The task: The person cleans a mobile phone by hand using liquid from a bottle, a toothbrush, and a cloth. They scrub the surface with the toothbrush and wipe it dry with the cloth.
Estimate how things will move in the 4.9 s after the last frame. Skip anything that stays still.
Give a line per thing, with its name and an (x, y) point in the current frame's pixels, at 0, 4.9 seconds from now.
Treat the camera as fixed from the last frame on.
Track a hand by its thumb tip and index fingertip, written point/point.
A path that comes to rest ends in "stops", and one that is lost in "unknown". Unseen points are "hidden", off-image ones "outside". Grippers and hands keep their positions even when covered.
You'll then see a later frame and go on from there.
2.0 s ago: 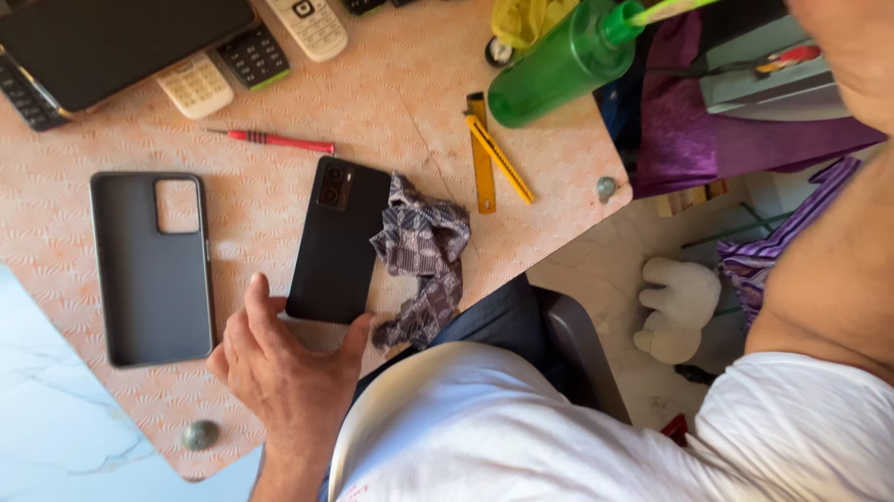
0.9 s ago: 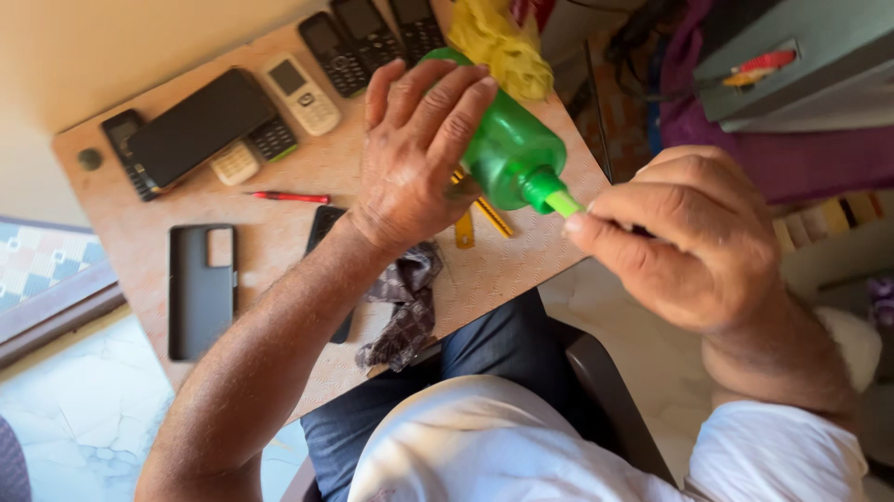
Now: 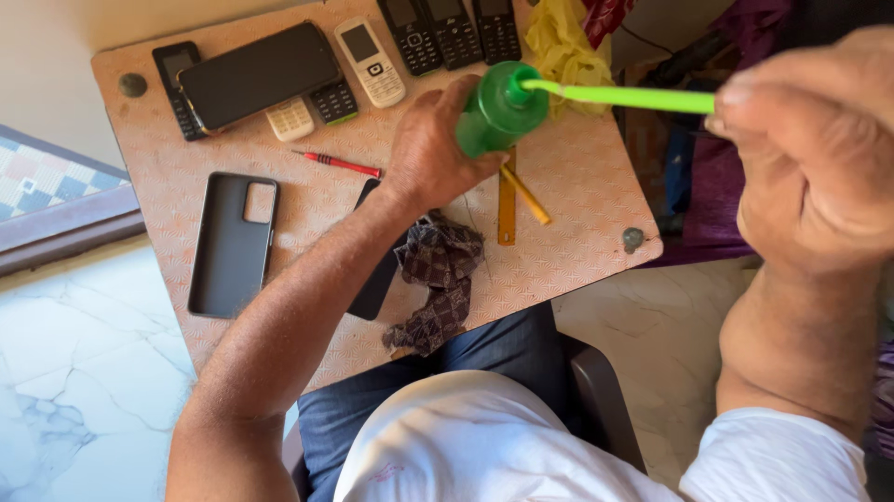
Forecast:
green plastic bottle: (497, 112) (470, 122)
green toothbrush: (629, 96) (718, 80)
black smartphone: (374, 272) (367, 209)
left hand: (499, 163)/(483, 85) (352, 273)/(340, 258)
right hand: (707, 120)/(708, 107) (810, 169)/(791, 169)

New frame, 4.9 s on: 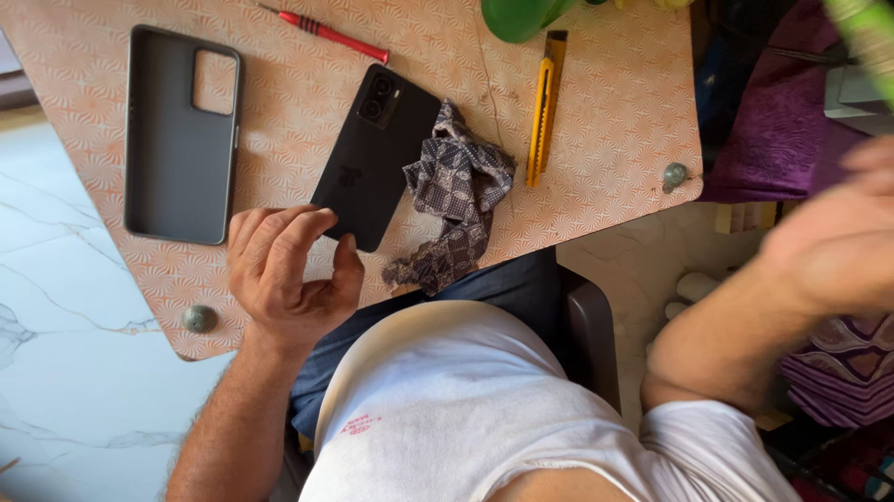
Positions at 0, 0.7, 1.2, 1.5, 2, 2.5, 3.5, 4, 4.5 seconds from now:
green toothbrush: (863, 35) (578, 142) (574, 137) (572, 135) (589, 133) (573, 132) (433, 117) stops
dark checkered cloth: (455, 195) (455, 195) (470, 176) (491, 176) (490, 178) (488, 179) (326, 175) (445, 106) (306, 192)
black smartphone: (373, 158) (385, 152) (370, 155) (370, 155) (370, 155) (370, 155) (342, 170) (324, 166) (336, 149)
left hand: (339, 231)/(326, 216) (347, 225)/(332, 207) (475, 238)/(461, 175) (483, 245)/(488, 214) (484, 244)/(491, 222) (481, 246)/(489, 217) (382, 253)/(277, 193) (377, 256)/(257, 203) (380, 258)/(250, 202)
right hand: outside (651, 192)/(644, 181) (652, 179)/(648, 174) (648, 180)/(645, 168) (657, 177)/(653, 169) (611, 194)/(631, 169) (377, 208)/(339, 176) (472, 94)/(445, 74) (347, 234)/(320, 225)

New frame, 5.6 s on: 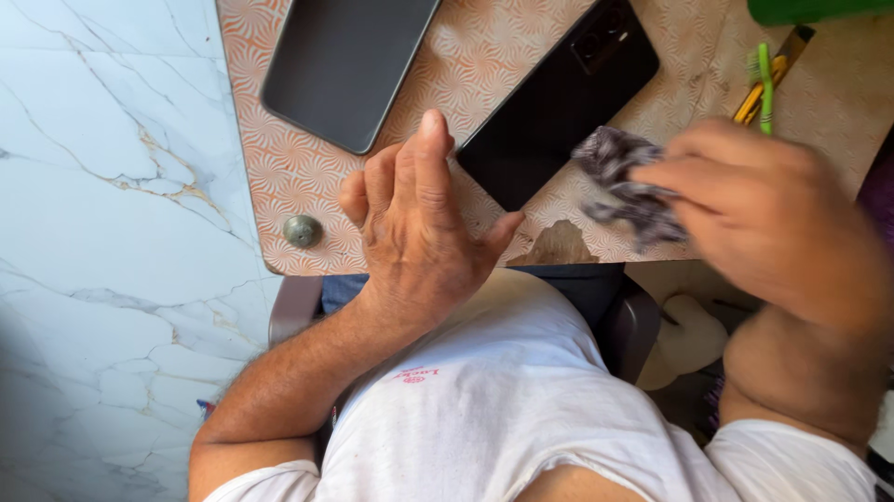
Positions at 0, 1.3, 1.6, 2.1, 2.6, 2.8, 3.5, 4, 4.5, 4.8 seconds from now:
dark checkered cloth: (629, 184) (512, 132) (473, 168) (513, 152) (484, 156) (488, 159) (493, 118) (653, 182) (479, 177) (506, 96)
black smartphone: (556, 103) (580, 71) (578, 83) (572, 91) (588, 89) (588, 94) (569, 89) (564, 112) (578, 82) (583, 73)
left hand: (510, 221)/(427, 121) (509, 215)/(429, 123) (493, 194)/(419, 118) (505, 196)/(426, 109) (505, 211)/(431, 121) (520, 211)/(440, 126) (509, 214)/(421, 126) (515, 218)/(426, 130) (503, 208)/(424, 126) (511, 219)/(427, 132)
right hand: (681, 192)/(643, 173) (527, 130)/(519, 110) (493, 176)/(486, 158) (525, 196)/(512, 174) (497, 171)/(483, 142) (502, 179)/(490, 151) (514, 121)/(506, 112) (678, 176)/(658, 157) (500, 179)/(502, 164) (509, 116)/(525, 109)

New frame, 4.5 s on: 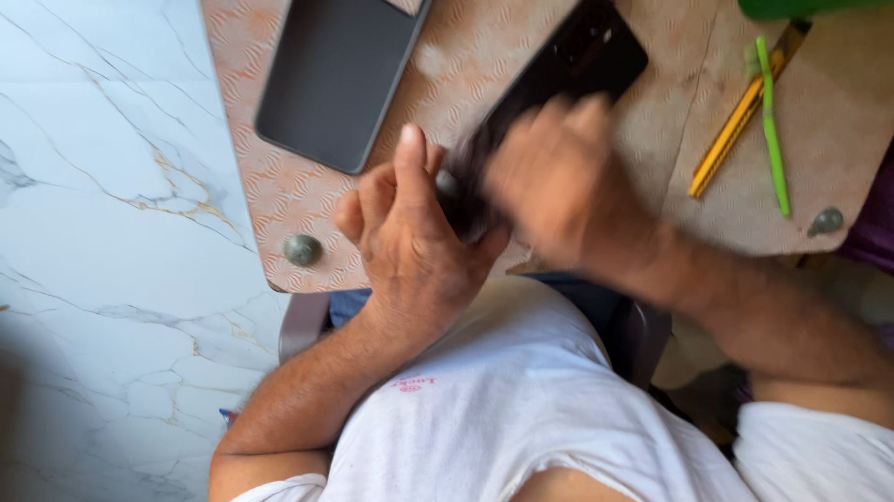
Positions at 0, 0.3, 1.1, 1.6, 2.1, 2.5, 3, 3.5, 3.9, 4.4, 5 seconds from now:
dark checkered cloth: (468, 181) (488, 101) (626, 181) (470, 188) (520, 84) (489, 92) (522, 43) (549, 49) (531, 76) (481, 83) (458, 164)
black smartphone: (559, 84) (564, 75) (548, 110) (562, 85) (524, 146) (548, 125) (533, 149) (530, 157) (526, 150) (548, 133) (573, 100)
left hand: (495, 211)/(405, 135) (504, 220)/(408, 140) (511, 217)/(398, 134) (510, 221)/(409, 137) (510, 223)/(424, 148) (510, 231)/(432, 150) (506, 232)/(437, 149) (502, 239)/(437, 155) stops
right hand: (489, 182)/(490, 167) (493, 121)/(507, 113) (661, 165)/(655, 145) (510, 207)/(502, 190) (520, 166)/(550, 68) (503, 171)/(507, 103) (507, 138)/(560, 23) (528, 131)/(604, 12) (514, 154)/(537, 122) (484, 185)/(493, 96) (508, 210)/(487, 179)

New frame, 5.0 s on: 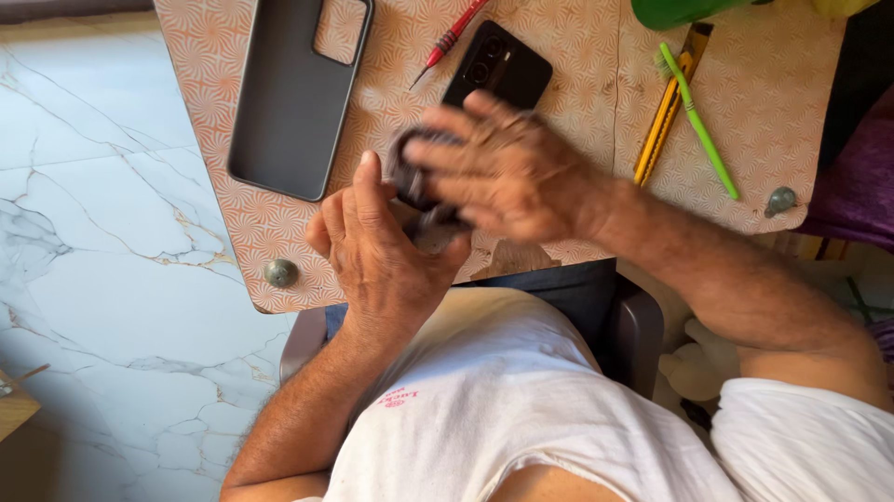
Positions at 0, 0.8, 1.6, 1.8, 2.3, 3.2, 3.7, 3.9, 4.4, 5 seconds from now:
dark checkered cloth: (416, 174) hidden (662, 176) (667, 171) (607, 203) (475, 120) (511, 150) (511, 150) (511, 150) (689, 212)
black smartphone: (486, 98) (486, 145) (470, 129) (467, 131) (474, 124) (457, 144) (454, 134) (454, 134) (457, 132) (475, 129)
small red screwdriver: (450, 39) (475, 26) (684, 121) stops
yellow utility knife: (661, 123) (661, 123) (661, 123) (661, 123) (661, 123) (661, 123) (632, 60) (612, 91) (660, 110) (660, 110)
left hand: (460, 230)/(368, 155) (475, 237)/(395, 163) (456, 230)/(384, 150) (453, 232)/(382, 154) (464, 222)/(385, 148) (455, 229)/(386, 151) (442, 235)/(383, 157) (445, 232)/(386, 156) (452, 230)/(393, 151) (460, 226)/(395, 151)
right hand: (461, 207)/(437, 181) (525, 17)/(526, 14) (629, 155)/(699, 101) (645, 146)/(696, 107) (592, 200)/(610, 162) (471, 165)/(499, 99) (563, 93)/(602, 84) (599, 86)/(613, 85) (574, 150)/(624, 130) (768, 223)/(769, 203)

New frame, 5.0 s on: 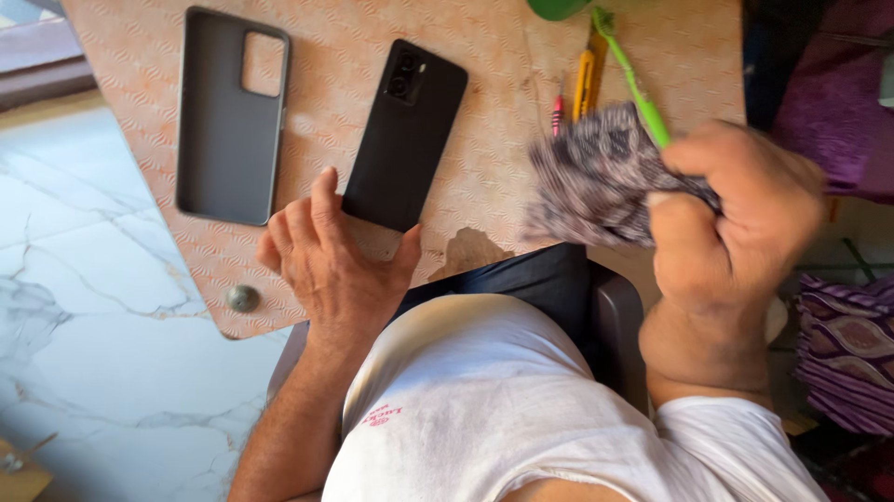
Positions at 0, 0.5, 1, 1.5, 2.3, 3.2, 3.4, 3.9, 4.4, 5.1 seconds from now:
green toothbrush: (633, 84) (625, 78) (628, 78) (462, 193) (451, 224) (682, 220) (479, 180) (459, 135) (471, 128) (627, 66)
dark checkered cloth: (603, 179) (528, 162) stops
black smartphone: (405, 137) (411, 126) (398, 130) (393, 185) (387, 178) (394, 178) (401, 176) (404, 185) (402, 186) (393, 179)
left hand: (414, 230)/(328, 168) (441, 202)/(354, 100) (405, 190)/(329, 103) (338, 184)/(413, 171) (325, 171)/(412, 156) (328, 173)/(423, 156) (334, 171)/(429, 158) (338, 175)/(433, 161) (337, 176)/(426, 156) (326, 164)/(420, 151)
right hand: (670, 175)/(667, 156) (631, 131)/(660, 90) (636, 110)/(659, 111) (515, 213)/(492, 206) (509, 240)/(481, 236) (616, 231)/(623, 213) (538, 215)/(539, 205) (526, 167)/(524, 149) (529, 163)/(528, 144) (644, 95)/(658, 74)

